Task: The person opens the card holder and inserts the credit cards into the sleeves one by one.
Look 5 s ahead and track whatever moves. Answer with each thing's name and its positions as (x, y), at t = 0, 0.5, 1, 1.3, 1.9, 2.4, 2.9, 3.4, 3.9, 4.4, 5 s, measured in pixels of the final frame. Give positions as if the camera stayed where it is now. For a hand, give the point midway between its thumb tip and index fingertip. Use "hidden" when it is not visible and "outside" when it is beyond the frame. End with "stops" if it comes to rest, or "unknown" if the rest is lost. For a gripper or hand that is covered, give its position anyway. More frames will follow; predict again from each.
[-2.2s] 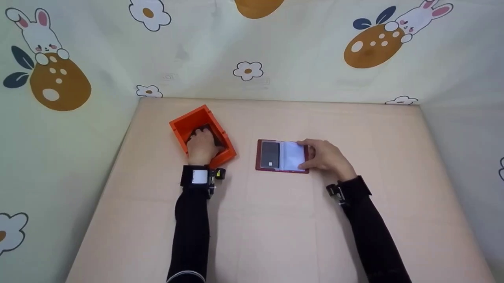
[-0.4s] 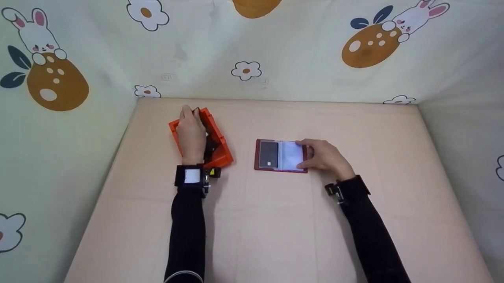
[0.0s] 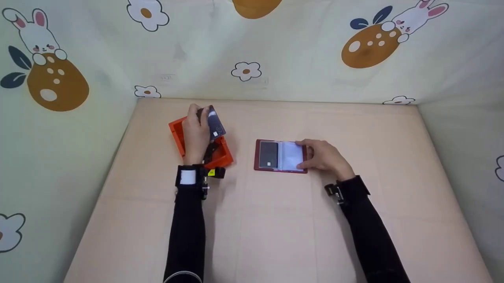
black credit card: (213, 123) (226, 125) (237, 129) (239, 124) (238, 121) (242, 123) (255, 131) (270, 145) (275, 149) (275, 150) (278, 154)
left hand: (205, 113) (221, 115) (234, 119) (237, 121) (230, 117) (237, 123) (251, 131) (265, 145) (269, 150) (269, 151) (273, 156)

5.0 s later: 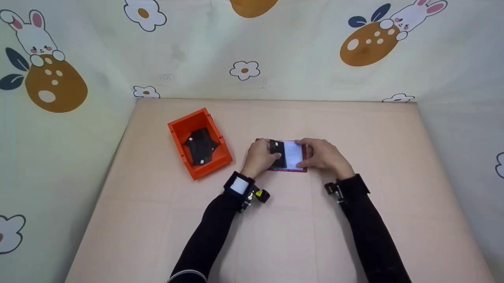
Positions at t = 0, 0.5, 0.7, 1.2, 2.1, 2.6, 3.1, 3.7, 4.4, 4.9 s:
black credit card: (277, 153) (281, 154) (283, 154) (291, 155) (291, 155) (291, 155) (291, 155) (287, 154) stops
left hand: (272, 155) (275, 154) (278, 155) (286, 167) (267, 158) stops

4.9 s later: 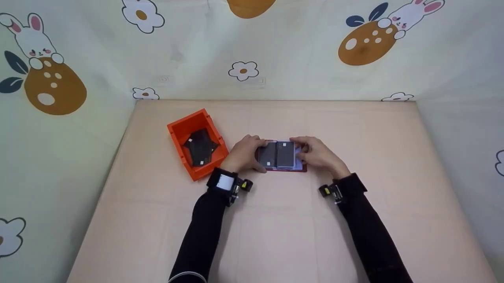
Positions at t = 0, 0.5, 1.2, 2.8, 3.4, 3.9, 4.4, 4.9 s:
left hand: (266, 160) (265, 160) (265, 160) (200, 135) (201, 148) (197, 146) (199, 146) (203, 147)

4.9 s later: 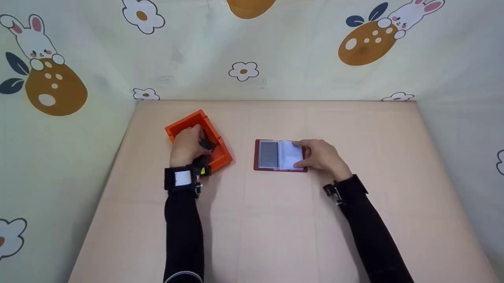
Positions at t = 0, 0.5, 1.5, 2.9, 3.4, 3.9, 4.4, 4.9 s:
black credit card: (205, 144) (204, 148) (204, 127) (276, 146) (279, 147) (283, 150) (297, 142) (307, 137)
left hand: (204, 147) (202, 141) (205, 120) (274, 135) (276, 136) (282, 139) (274, 137) (267, 158)
right hand: (291, 157) (290, 157) (290, 157) (290, 155) (287, 136) (284, 144) (299, 137) (309, 132)

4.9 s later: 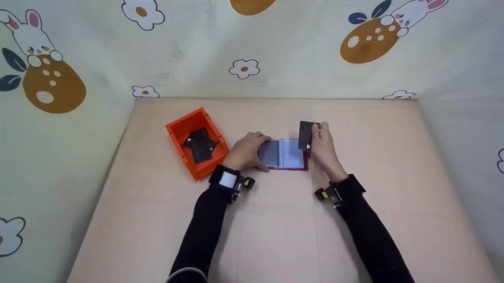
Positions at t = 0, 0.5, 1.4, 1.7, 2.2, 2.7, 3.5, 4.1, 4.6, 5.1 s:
black credit card: (308, 135) (291, 145) (287, 152) (284, 152) (281, 152) (271, 152) stops
left hand: (268, 156) (268, 157) (268, 156) (267, 157) (268, 157) (268, 156) (267, 156) (267, 157) (264, 144) (197, 143)
right hand: (310, 131) (293, 143) (289, 152) (285, 154) (283, 155) (275, 160) (273, 164) (293, 155) stops

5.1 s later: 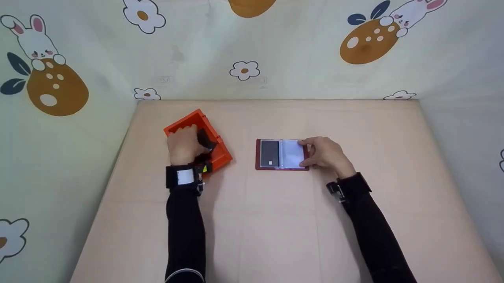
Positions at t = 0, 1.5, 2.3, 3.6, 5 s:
black credit card: hidden (208, 143) (254, 133) (264, 136) (260, 134)
left hand: (198, 144) (206, 146) (247, 120) (270, 131) (252, 123)

